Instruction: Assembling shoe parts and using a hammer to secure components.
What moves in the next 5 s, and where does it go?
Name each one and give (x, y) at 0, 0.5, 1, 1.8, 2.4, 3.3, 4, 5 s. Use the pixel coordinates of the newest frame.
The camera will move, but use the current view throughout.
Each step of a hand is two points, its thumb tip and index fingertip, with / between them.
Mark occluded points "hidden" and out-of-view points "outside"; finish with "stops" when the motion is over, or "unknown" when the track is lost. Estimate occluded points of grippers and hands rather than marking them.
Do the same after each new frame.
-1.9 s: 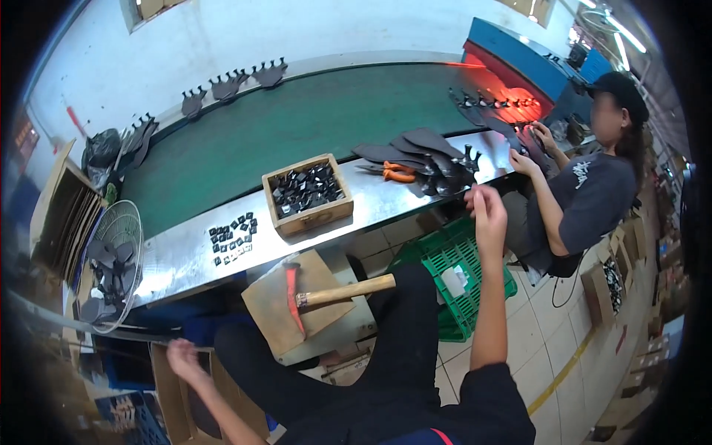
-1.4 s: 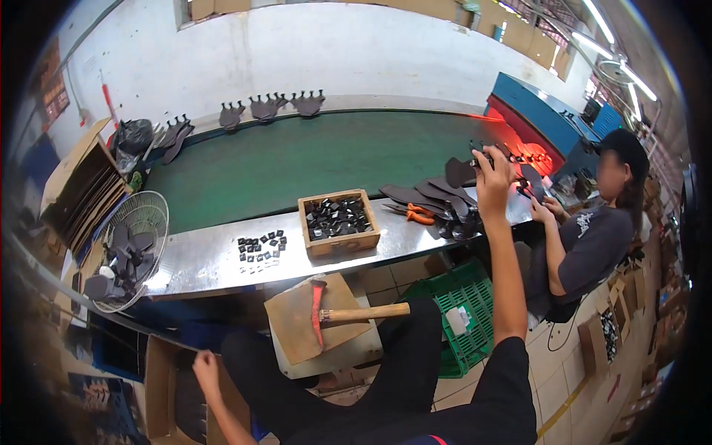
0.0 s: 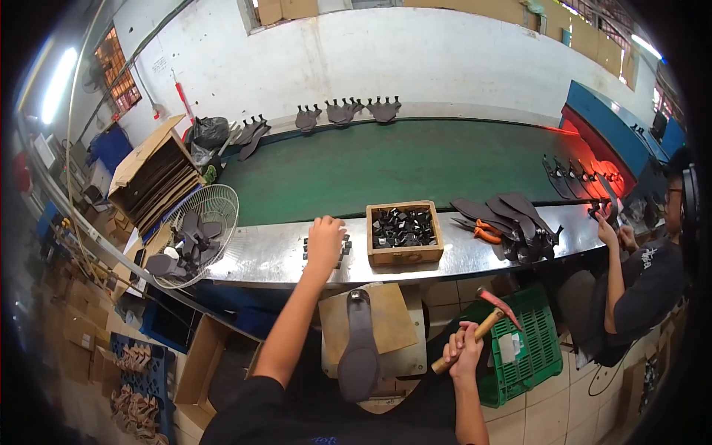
red-headed hammer with wooden handle: (485, 325) (488, 326) (455, 331) (388, 287) (373, 301) (383, 319) (384, 319) (384, 328)
dark high-heeled shoe sole: (358, 347) (358, 347) (358, 347) (372, 356) (365, 360) (366, 359) (365, 361) (336, 407)
small black heel tip: hidden hidden (396, 354) (371, 305) (368, 306) (365, 307) (368, 307) (396, 387)
left hand: (346, 233)/(343, 227) (365, 246)/(367, 240) (376, 364)/(385, 355) (377, 313)/(375, 302) (375, 317)/(376, 304) (372, 315)/(376, 302) (375, 325)/(344, 276) (379, 399)/(391, 414)
right hand: (476, 324)/(464, 325) (465, 329)/(456, 329) (405, 354)/(401, 342) (378, 306)/(377, 294) (377, 315)/(377, 304) (392, 346)/(391, 313) (394, 346)/(392, 315) (388, 379)/(367, 378)

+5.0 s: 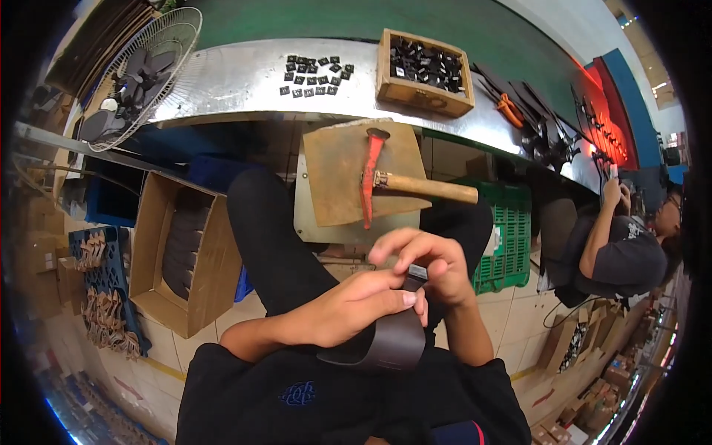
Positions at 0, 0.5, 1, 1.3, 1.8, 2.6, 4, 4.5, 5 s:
red-headed hammer with wooden handle: (400, 184) (400, 184) (400, 184) (400, 184) (400, 184) (400, 184) (518, 158) (456, 115) (391, 122)
dark high-heeled shoe sole: (392, 334) (399, 350) (403, 333) (383, 317) hidden hidden hidden hidden hidden
dark high-heeled shoe sole: hidden hidden hidden hidden (549, 113) (340, 209) (413, 232) (371, 208) (381, 219)
small black heel tip: (417, 271) (424, 305) (414, 285) (392, 250) hidden hidden hidden hidden hidden
small black heel tip: hidden hidden hidden hidden hidden hidden (464, 144) (418, 135) (371, 144)
left hand: (412, 295)/(421, 316) (414, 320)/(420, 341) (415, 304)/(418, 325) (388, 267)/(398, 280) (71, 114)/(52, 129) (371, 237)/(373, 158) (438, 146)/(462, 138) (383, 138)/(373, 117) (372, 159)/(368, 141)
right hand: (435, 268)/(390, 258) (461, 291)/(409, 307) (444, 280)/(390, 268) (454, 247)/(415, 237) (576, 138)/(584, 144) (416, 203)/(447, 137) (492, 170)/(478, 146) (427, 148)/(424, 137) (386, 152)/(386, 136)

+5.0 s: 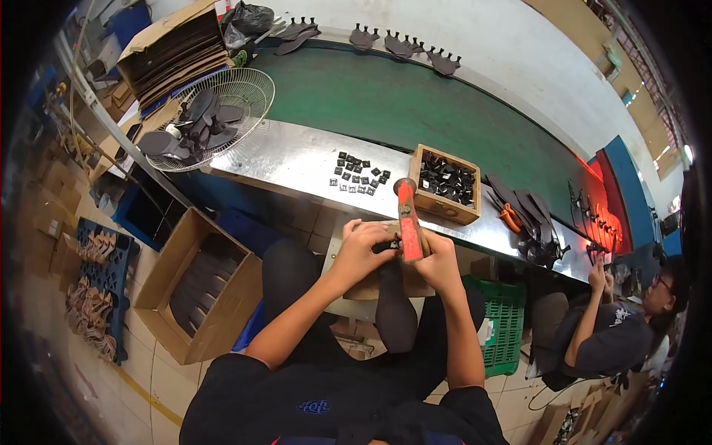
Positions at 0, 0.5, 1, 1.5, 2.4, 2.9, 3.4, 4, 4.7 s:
red-headed hammer with wooden handle: (413, 226) (412, 231) (421, 256) (491, 265) (420, 274) (420, 274) (420, 274) (420, 274) (453, 291)
dark high-heeled shoe sole: (394, 300) (395, 302) (394, 301) (393, 298) (401, 379) (408, 386) (197, 81) hidden hidden
dark high-heeled shoe sole: hidden hidden hidden hidden hidden hidden (553, 220) (543, 210) (380, 299)
small black heel tip: (395, 241) (393, 242) (392, 242) (394, 243) (421, 333) (435, 349) hidden hidden hidden
left hand: (393, 253)/(392, 238) (402, 252)/(402, 236) (398, 253)/(399, 240) (396, 268)/(379, 204) (418, 349)/(421, 371) (427, 360)/(428, 383) (142, 115)/(137, 119) (443, 261)/(454, 190) (394, 243)/(397, 227)
right hand: (406, 249)/(408, 237) (412, 248)/(416, 229) (427, 292)/(436, 259) (454, 300)/(469, 262) (419, 321)/(406, 301) (461, 342)/(418, 349) (563, 239)/(567, 240) (545, 239)/(548, 222) (447, 310)/(462, 298)

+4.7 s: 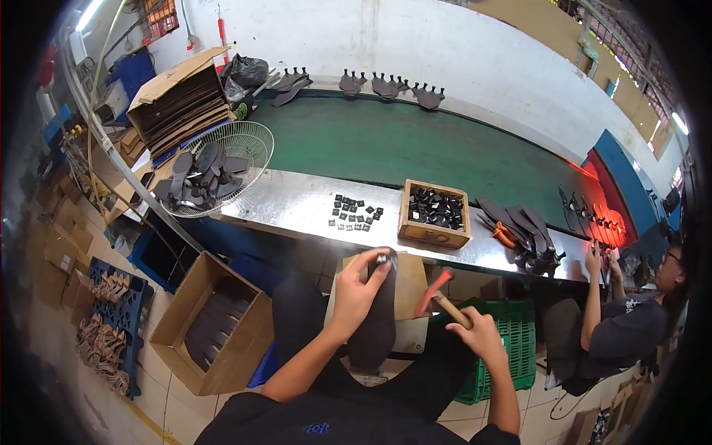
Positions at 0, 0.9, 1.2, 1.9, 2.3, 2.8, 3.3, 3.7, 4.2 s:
red-headed hammer with wooden handle: (449, 308) (483, 296) (478, 255) (430, 248) (407, 257) (412, 266) (393, 260) (424, 281) (422, 284)
dark high-heeled shoe sole: (375, 317) (395, 303) (395, 303) (383, 318) (385, 324) (390, 326) (380, 328) (388, 325) (389, 327)
left hand: (387, 268)/(388, 254) (362, 194)/(360, 191) (404, 245)/(407, 241) (401, 270)/(397, 258) (398, 281)/(394, 268) (397, 280)/(398, 267) (385, 278)/(385, 268) (396, 279)/(397, 269) (393, 291)/(373, 239)
right hand: (447, 328)/(462, 315) (457, 302)/(450, 302) (450, 269)/(443, 258) (408, 268)/(409, 259) (400, 274)/(397, 261) (406, 280)/(405, 267) (399, 279)/(399, 257) (425, 311)/(432, 279) (420, 312)/(426, 282)

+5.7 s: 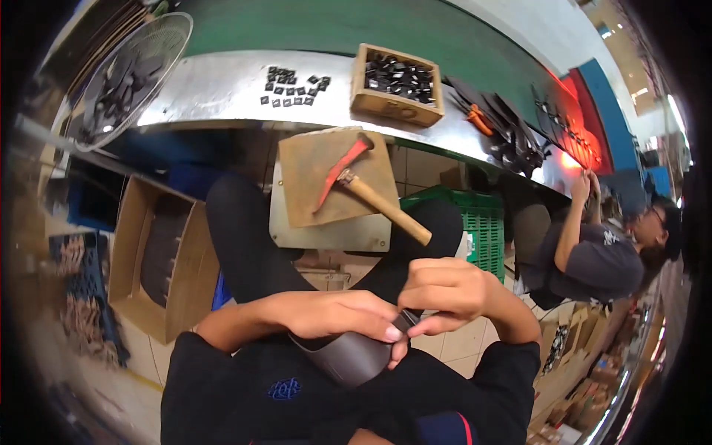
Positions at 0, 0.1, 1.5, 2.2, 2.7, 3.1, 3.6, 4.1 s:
red-headed hammer with wooden handle: (364, 191) (364, 191) (364, 191) (364, 191) (364, 191) (377, 195) (513, 266) (503, 246)
dark high-heeled shoe sole: hidden hidden (476, 103) (502, 106) (337, 169) (308, 204) (323, 197) (323, 197)
left hand: (401, 334)/(394, 364) (398, 336)/(390, 364) (171, 113)/(167, 97) (196, 105)/(197, 83) (374, 180)/(383, 122) (329, 159)/(295, 96) (355, 69)/(360, 65) (377, 63)/(375, 60)
right hand: (403, 333)/(400, 304) (404, 337)/(401, 306) (497, 119)/(504, 126) (515, 90)/(521, 106) (456, 238)/(432, 119) (387, 227)/(415, 186) (487, 260)/(474, 271) (473, 240)/(459, 248)

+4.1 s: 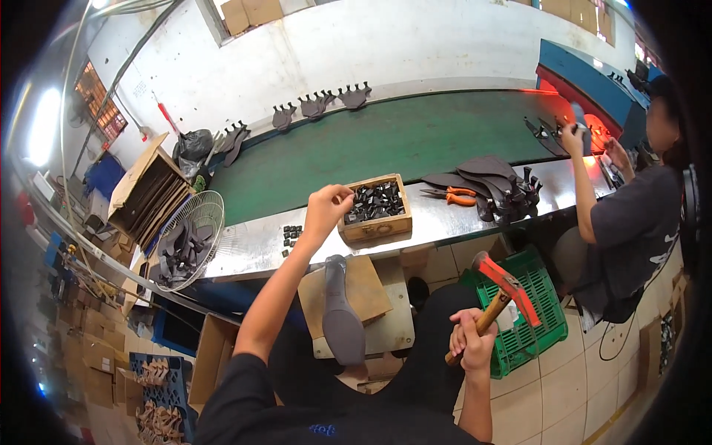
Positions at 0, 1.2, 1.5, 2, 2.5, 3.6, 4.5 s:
red-headed hammer with wooden handle: (496, 306) (384, 241) (354, 244) (343, 263) (338, 275) (345, 273) (356, 276)
dark high-heeled shoe sole: (340, 311) (353, 315) (369, 328) (377, 331) (379, 333) (374, 327) (373, 325)
small black heel tip: (344, 198) (356, 262) (340, 270) (341, 278) hidden (340, 277) (339, 279)
left hand: (350, 199)/(349, 197) (337, 264)/(328, 254) (347, 282)/(340, 271) (347, 289)/(341, 279) (347, 288)/(342, 276) (343, 287)/(343, 274) (349, 301)/(308, 253)
right hand: (467, 312)/(457, 323) (364, 269)/(363, 262) (347, 270)/(346, 262) (350, 281)/(346, 269) (352, 285)/(344, 273) (362, 310)/(361, 282) (358, 314)/(352, 280)

